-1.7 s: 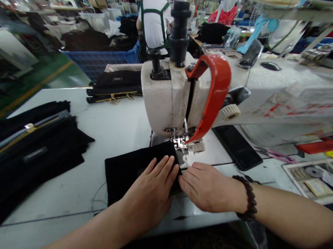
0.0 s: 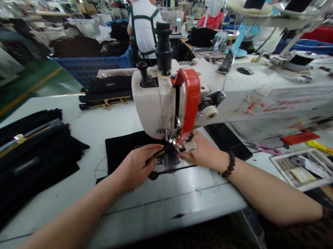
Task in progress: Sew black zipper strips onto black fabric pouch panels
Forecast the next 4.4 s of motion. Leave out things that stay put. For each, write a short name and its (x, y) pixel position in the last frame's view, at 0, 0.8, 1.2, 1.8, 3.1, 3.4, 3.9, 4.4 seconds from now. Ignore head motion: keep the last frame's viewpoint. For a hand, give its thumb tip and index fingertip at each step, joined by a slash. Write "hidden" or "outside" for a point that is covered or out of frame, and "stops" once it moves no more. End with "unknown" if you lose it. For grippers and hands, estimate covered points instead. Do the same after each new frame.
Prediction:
black fabric pouch panel with zipper strip: (136, 152) (137, 155) (136, 154) (136, 153) (135, 141) stops
left hand: (154, 157)/(164, 149) (160, 166)/(169, 159) (162, 165)/(169, 159) (157, 166)/(167, 157) (160, 154)/(168, 147) (161, 153)/(169, 146) (161, 151)/(168, 146) (159, 154)/(167, 147)

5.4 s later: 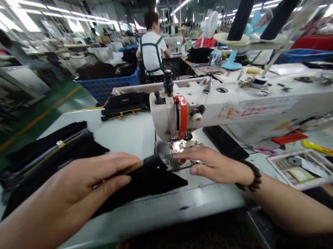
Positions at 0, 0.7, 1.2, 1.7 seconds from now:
black fabric pouch panel with zipper strip: hidden outside (127, 223) (128, 203)
right hand: (186, 171)/(173, 160) (171, 203)/(156, 179) unknown

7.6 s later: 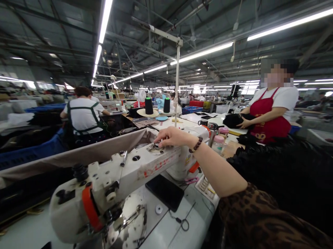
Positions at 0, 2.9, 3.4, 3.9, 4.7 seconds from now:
silver bobbin wound with black thread: (156, 145) hidden (152, 192) (163, 242) (161, 235)
right hand: (160, 146)/(154, 143) (152, 145)/(155, 144) (154, 193)/(151, 182) outside/(157, 244) (171, 248)/(164, 236)

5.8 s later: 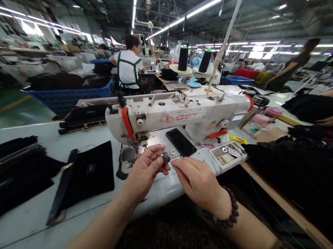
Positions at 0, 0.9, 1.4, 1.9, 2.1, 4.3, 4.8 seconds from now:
metal bobbin case: (165, 158) (148, 161) (152, 148) (147, 148) (153, 140) hidden hidden
left hand: (166, 158)/(166, 150) (148, 167)/(146, 159) (153, 153)/(152, 144) (147, 157)/(146, 145) (154, 149)/(153, 138) unknown
right hand: (178, 167)/(171, 169) (199, 97)/(196, 100) (206, 106)/(203, 108) (194, 94)/(191, 99) (207, 109)/(203, 110) (181, 96)/(180, 90) (180, 102)/(179, 93)

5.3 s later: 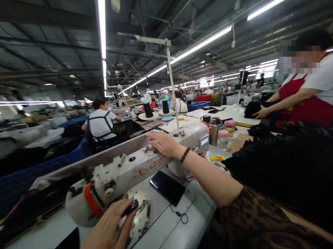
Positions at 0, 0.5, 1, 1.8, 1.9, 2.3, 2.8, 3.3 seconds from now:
metal bobbin case: hidden (130, 208) (137, 205) (136, 206) (138, 205) (134, 204) (132, 191) (137, 212)
pink thread snips: (183, 181) (183, 181) (183, 181) (183, 181) (183, 181) (182, 175) (149, 157) (154, 162)
right hand: (150, 143)/(145, 137) (167, 139)/(164, 135) (178, 165)/(177, 168) (202, 186)/(201, 188) (201, 183)/(200, 185) (194, 177)/(192, 180) (163, 157)/(161, 151) (171, 162)/(167, 158)

